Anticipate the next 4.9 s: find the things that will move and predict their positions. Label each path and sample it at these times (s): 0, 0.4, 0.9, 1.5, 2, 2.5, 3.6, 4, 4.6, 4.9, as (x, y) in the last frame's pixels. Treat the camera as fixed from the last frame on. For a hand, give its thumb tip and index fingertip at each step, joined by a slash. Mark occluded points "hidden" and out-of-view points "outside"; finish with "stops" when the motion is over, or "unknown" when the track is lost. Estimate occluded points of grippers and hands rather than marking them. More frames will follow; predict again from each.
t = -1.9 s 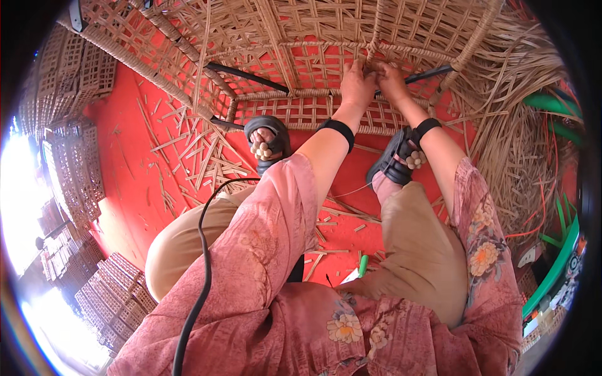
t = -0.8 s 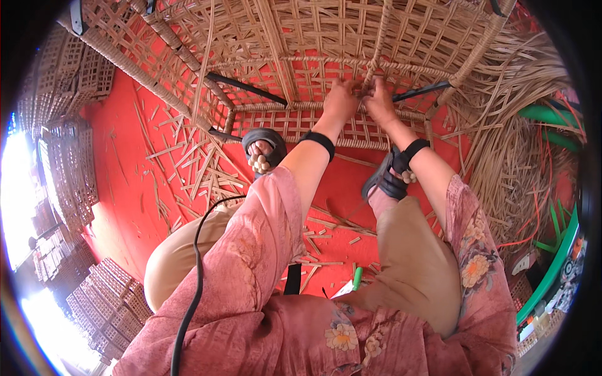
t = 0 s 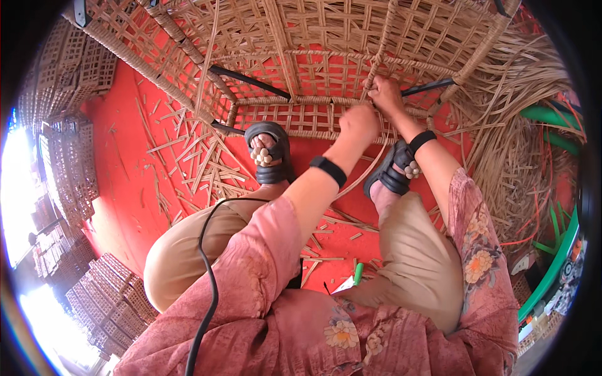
thin tan weaving strip: (380, 152) (364, 179) (361, 99) (357, 99) (372, 101) (373, 102) (367, 114) (369, 108) (368, 107) (364, 105)
left hand: (374, 120)/(365, 114) (364, 94)/(363, 83) (356, 91)/(356, 79) (357, 117)/(353, 118) (364, 101)/(358, 87) (372, 97)/(365, 82) (365, 93)/(358, 87) (365, 93)/(360, 86) (367, 93)/(362, 84) (359, 97)/(357, 86)
right hand: (375, 91)/(371, 83) (378, 86)/(376, 83) (366, 88)/(360, 75) (362, 91)/(362, 83) (372, 94)/(369, 87) (376, 94)/(376, 89) (372, 95)/(369, 84) (370, 99)/(369, 88) (374, 106)/(376, 81) (369, 99)/(370, 79)

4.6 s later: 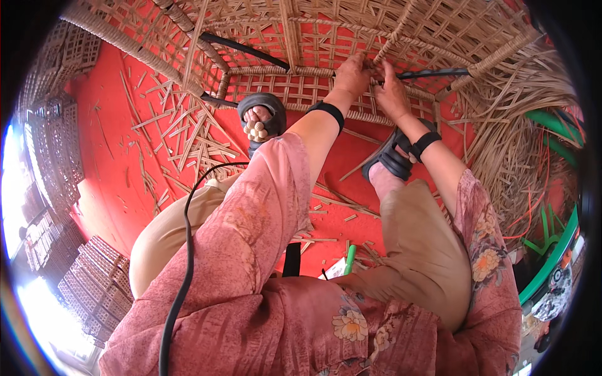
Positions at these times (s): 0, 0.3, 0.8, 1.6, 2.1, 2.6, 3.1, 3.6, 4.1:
thin tan weaving strip: (373, 85) (367, 83) (370, 78) (369, 101) (368, 126) (360, 127) (382, 132) (371, 86) (373, 88)
left hand: (372, 70)/(367, 61) (363, 74)/(362, 62) (362, 74)/(360, 64) (368, 132)/(363, 125) (363, 156)/(360, 153) (353, 155)/(351, 152) (371, 148)/(365, 150) (369, 72)/(363, 64) (371, 73)/(364, 69)
right hand: (379, 85)/(384, 59) (374, 77)/(376, 56) (373, 76)/(374, 59) (369, 70)/(372, 67) (364, 72)/(371, 75) (366, 72)/(370, 72) (367, 77)/(374, 74) (377, 75)/(375, 72) (378, 73)/(378, 69)

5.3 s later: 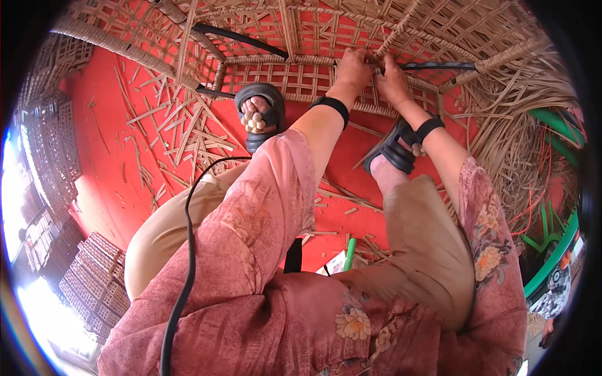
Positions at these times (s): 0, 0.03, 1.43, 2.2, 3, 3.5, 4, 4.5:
thin tan weaving strip: (374, 80) (373, 80) (383, 97) (369, 78) (374, 83) (376, 88) (373, 73) (372, 69)
left hand: (371, 67)/(368, 58) (369, 67)/(368, 57) (386, 128)/(383, 125) (362, 67)/(355, 60) (371, 64)/(366, 58) stops
right hand: (379, 70)/(380, 53) (379, 71)/(380, 54) (368, 68)/(369, 59) (374, 62)/(370, 57) (377, 65)/(380, 61) (379, 74)/(384, 63) (378, 71)/(384, 54) (377, 73)/(384, 56)

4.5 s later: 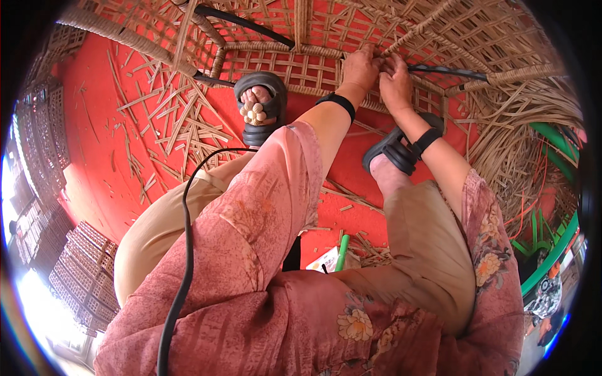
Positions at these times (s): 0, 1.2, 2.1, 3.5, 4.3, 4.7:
thin tan weaving strip: (380, 66) (384, 67) (375, 66) (376, 60) (376, 56) (373, 77)
left hand: (382, 59)/(376, 52) (384, 62)/(380, 54) (373, 60)/(373, 51) (366, 69)/(369, 58) (370, 60)/(368, 49) (361, 92)/(359, 87)
right hand: (385, 71)/(393, 54) (385, 67)/(392, 54) (379, 67)/(384, 51) (380, 68)/(385, 58) stops

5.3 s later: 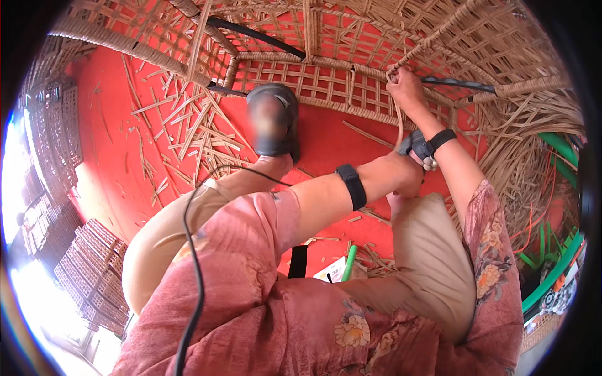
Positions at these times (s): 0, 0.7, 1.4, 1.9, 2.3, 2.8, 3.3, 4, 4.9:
woven wicker basket: (326, 20) (326, 20) (322, 20) outside outside outside (287, 48) (233, 341) (214, 252)
thin tan weaving strip: (400, 124) (391, 91) (386, 113) (389, 122) (403, 136) (426, 152) (440, 206) outside (324, 358)
left hand: (408, 193)/(402, 185) (388, 75)/(387, 69) (374, 88)/(372, 81) (355, 117)/(361, 106) (361, 96)/(365, 89) (369, 88)/(366, 75) (267, 59)/(299, 5) (103, 290)/(95, 277) (73, 284)/(78, 301)
right hand: (392, 79)/(391, 73) (396, 83)/(397, 78) (393, 96)/(393, 94) (382, 103)/(385, 107) (393, 86)/(393, 89) (397, 77)/(397, 83) (395, 33)/(380, 38) outside outside/(207, 338)

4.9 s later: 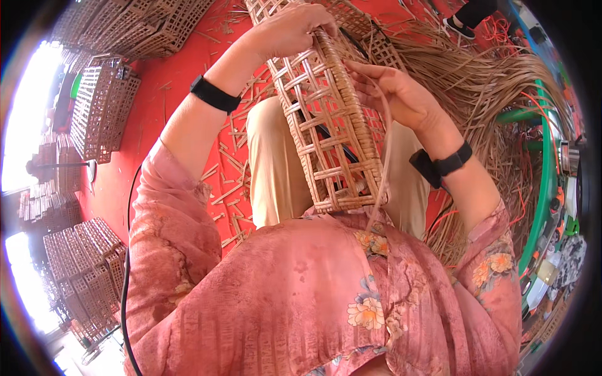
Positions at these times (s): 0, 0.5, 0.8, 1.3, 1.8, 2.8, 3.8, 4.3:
woven wicker basket: (329, 89) (328, 86) (329, 89) (330, 84) (334, 79) (337, 71) (340, 68) (343, 58)
thin tan weaving strip: (388, 136) (423, 58) (421, 44) (431, 53) (358, 70) (314, 67) (301, 71) (302, 73)
left hand: (312, 37)/(332, 33) (246, 50)/(253, 53) (271, 63)/(289, 71) (278, 59)/(299, 69) (277, 58)/(298, 67) (272, 70)/(298, 69) (276, 73)/(295, 68) (263, 63)/(304, 64)
right hand: (367, 80)/(347, 67) (414, 50)/(403, 44) (427, 31)/(422, 18) (469, 19)/(460, 10) (351, 63)/(346, 69) (345, 58)/(330, 58) (324, 68)/(312, 70) outside

